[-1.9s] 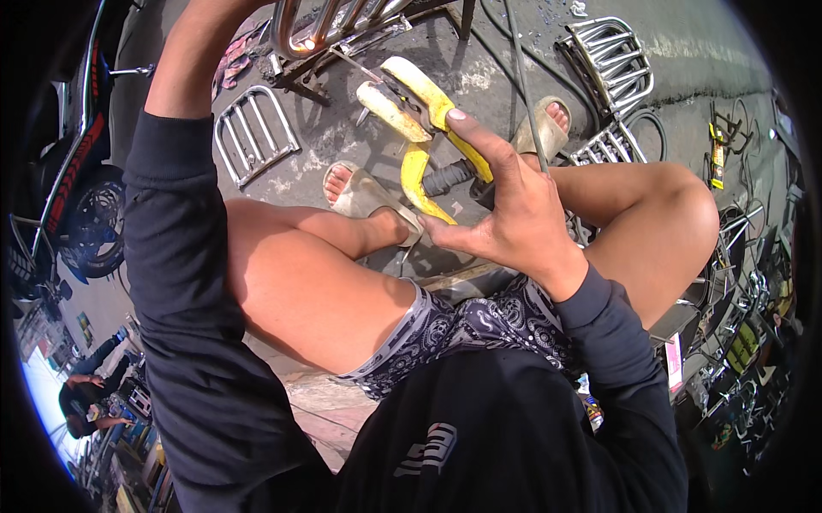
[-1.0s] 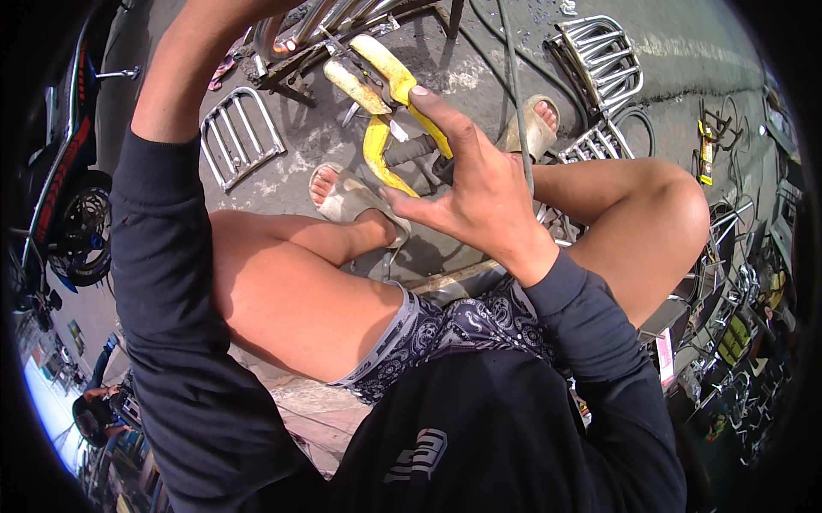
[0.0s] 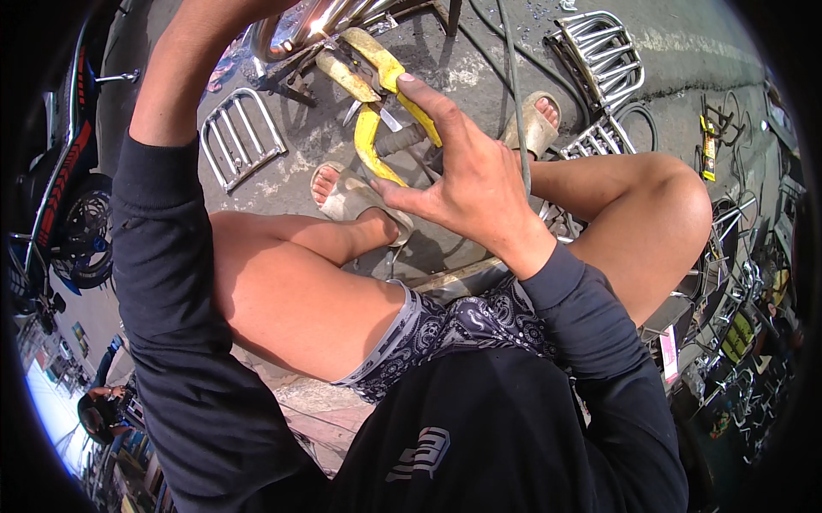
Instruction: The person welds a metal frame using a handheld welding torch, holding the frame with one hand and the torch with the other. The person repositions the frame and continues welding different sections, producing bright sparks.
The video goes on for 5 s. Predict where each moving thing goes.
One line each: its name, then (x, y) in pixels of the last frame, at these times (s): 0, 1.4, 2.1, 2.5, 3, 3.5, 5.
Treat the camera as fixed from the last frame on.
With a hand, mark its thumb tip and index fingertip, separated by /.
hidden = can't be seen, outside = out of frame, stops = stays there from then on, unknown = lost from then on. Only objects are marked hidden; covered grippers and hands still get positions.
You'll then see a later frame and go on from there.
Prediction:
tubular steel rack frame: (315, 18) (315, 19) (312, 17) (313, 17) (307, 13) (303, 15) (298, 15)

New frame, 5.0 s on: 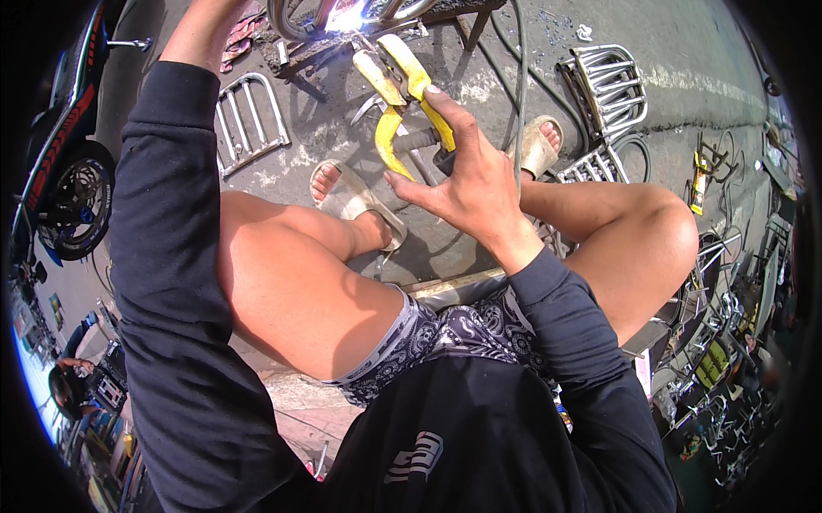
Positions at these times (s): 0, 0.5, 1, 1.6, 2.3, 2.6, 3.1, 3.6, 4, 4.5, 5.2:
yellow welding electrode holder: (408, 105) (408, 103) (409, 104) (406, 104) (440, 96) (436, 92) (433, 88) (419, 84) (417, 83) (433, 74) (405, 96)
tubular steel rack frame: (340, 8) (342, 8) (342, 7) (342, 8) (355, 5) (361, 6) (361, 11) (372, 8) (368, 8) (369, 7) (373, 1)
right hand: (397, 182)/(436, 95) (395, 183)/(436, 93) (398, 180)/(435, 93) (398, 179)/(431, 93) (415, 169)/(469, 89) (414, 163)/(465, 82) (410, 160)/(461, 79) (404, 156)/(449, 77) (405, 157)/(444, 76) (400, 143)/(457, 59) (399, 164)/(429, 87)

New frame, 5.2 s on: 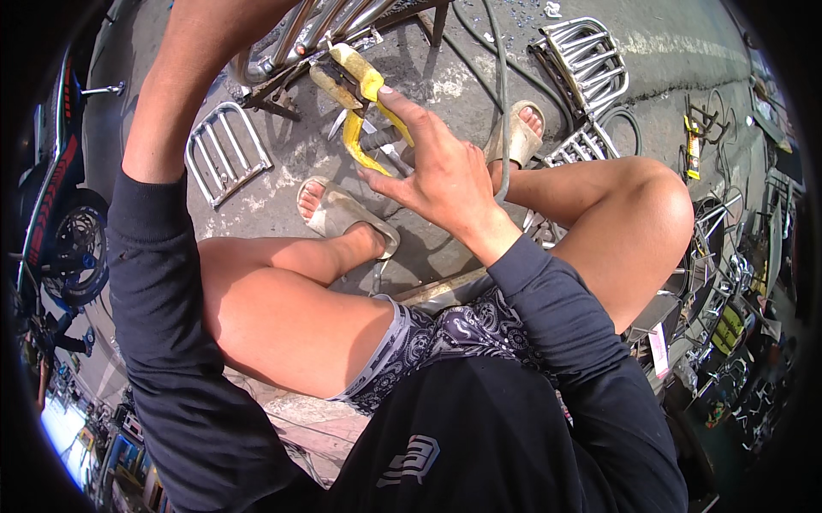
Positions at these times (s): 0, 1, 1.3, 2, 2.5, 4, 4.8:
right hand: (370, 178)/(386, 96) (368, 173)/(391, 91) (370, 174)/(392, 95) (370, 172)/(392, 91) (368, 170)/(399, 85) stops

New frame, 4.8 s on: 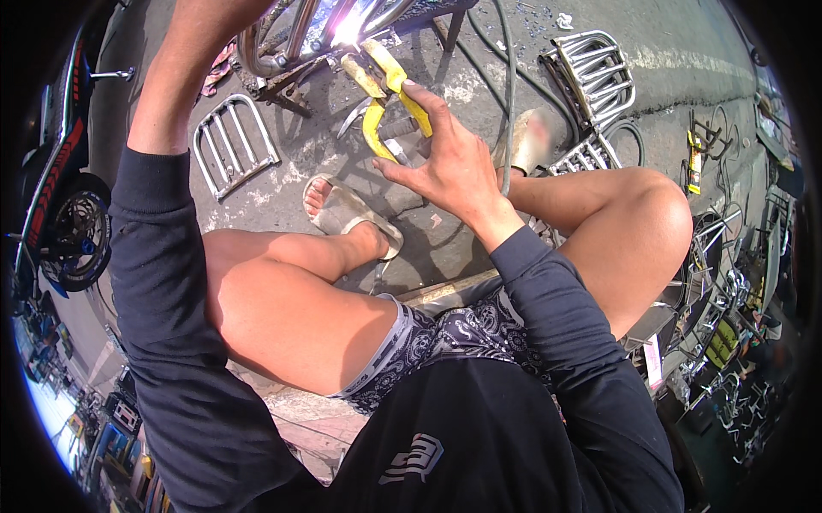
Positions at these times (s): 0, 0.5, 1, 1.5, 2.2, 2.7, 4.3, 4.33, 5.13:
yellow welding electrode holder: (388, 100) (391, 101) (387, 100) (396, 95) (457, 85) (515, 55) (553, 29) (558, 31) (468, 134)
tubular steel rack frame: (326, 19) (324, 19) (325, 21) (323, 19) outside outside outside outside outside
right hand: (384, 167)/(413, 89) (385, 164)/(411, 83) (385, 166)/(413, 89) (378, 164)/(423, 80) (429, 130)/(480, 53) (476, 107)/(553, 58) (504, 53)/(524, 33) (504, 54)/(525, 34) (435, 226)/(507, 114)

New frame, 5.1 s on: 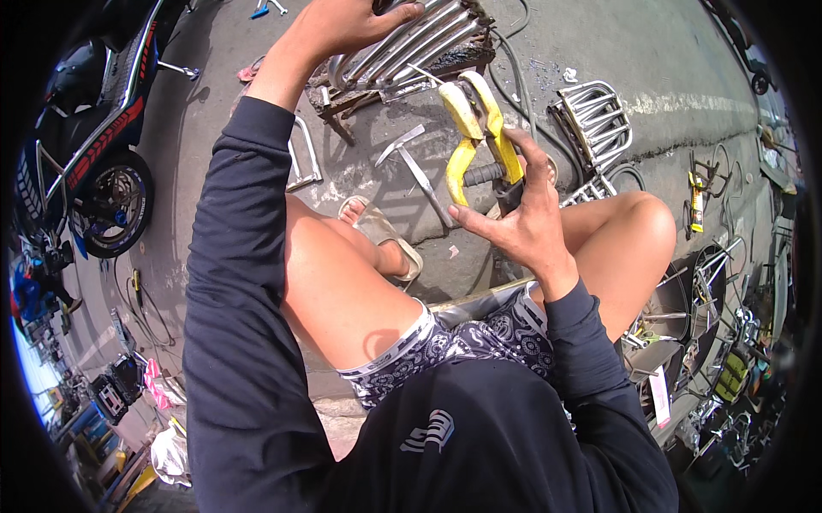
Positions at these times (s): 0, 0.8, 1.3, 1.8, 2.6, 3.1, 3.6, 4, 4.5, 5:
yellow welding electrode holder: (484, 141) (399, 153) (393, 150) (391, 146) (392, 151) (389, 150) (394, 149) (389, 149) stops
tubular steel rack frame: (405, 45) (399, 61) (390, 66) (395, 66) (394, 64) (393, 66) (388, 64) (385, 66) stops
left hand: (417, 8)/(387, 4) (398, 36)/(387, 42) (395, 39)/(396, 36) (395, 41)/(395, 39) (394, 37)/(385, 44) (392, 34)/(393, 38) (378, 33)/(371, 41) (376, 36)/(368, 44) (374, 32)/(361, 46) (365, 27)/(353, 43)
right hand: (458, 212)/(509, 127) (388, 219)/(419, 142) (385, 213)/(410, 136) (384, 209)/(410, 132) (384, 211)/(411, 136) (382, 212)/(408, 137) (382, 208)/(412, 138) (379, 210)/(405, 140) stops

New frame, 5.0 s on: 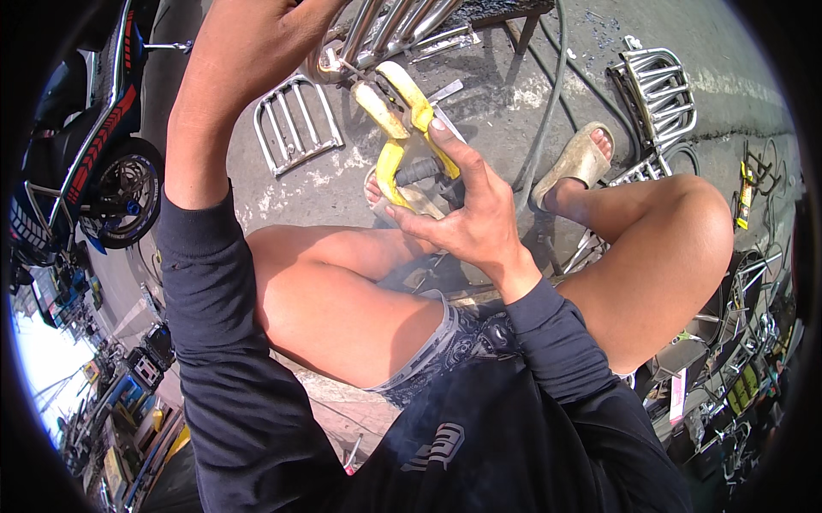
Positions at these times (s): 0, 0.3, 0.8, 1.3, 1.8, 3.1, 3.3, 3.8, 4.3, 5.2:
yellow welding electrode holder: (410, 139) (405, 139) (402, 139) (410, 133) (403, 135) (401, 133) (399, 133) (432, 117) (415, 118) (403, 117)
tubular steel rack frame: (388, 23) (385, 24) (383, 27) (372, 26) (368, 26) (364, 27) (363, 28) (373, 23) (407, 18) (403, 31)
left hand: outside outside outside outside/(311, 1) outside outside outside outside/(307, 0) outside/(358, 12) outside
right hand: (401, 210)/(432, 124) (401, 209)/(427, 126) (398, 208)/(424, 124) (393, 206)/(443, 123) (393, 207)/(429, 125) (391, 206)/(428, 123) (390, 207)/(426, 123) (402, 194)/(460, 109) (401, 189)/(441, 113) (393, 187)/(430, 118)

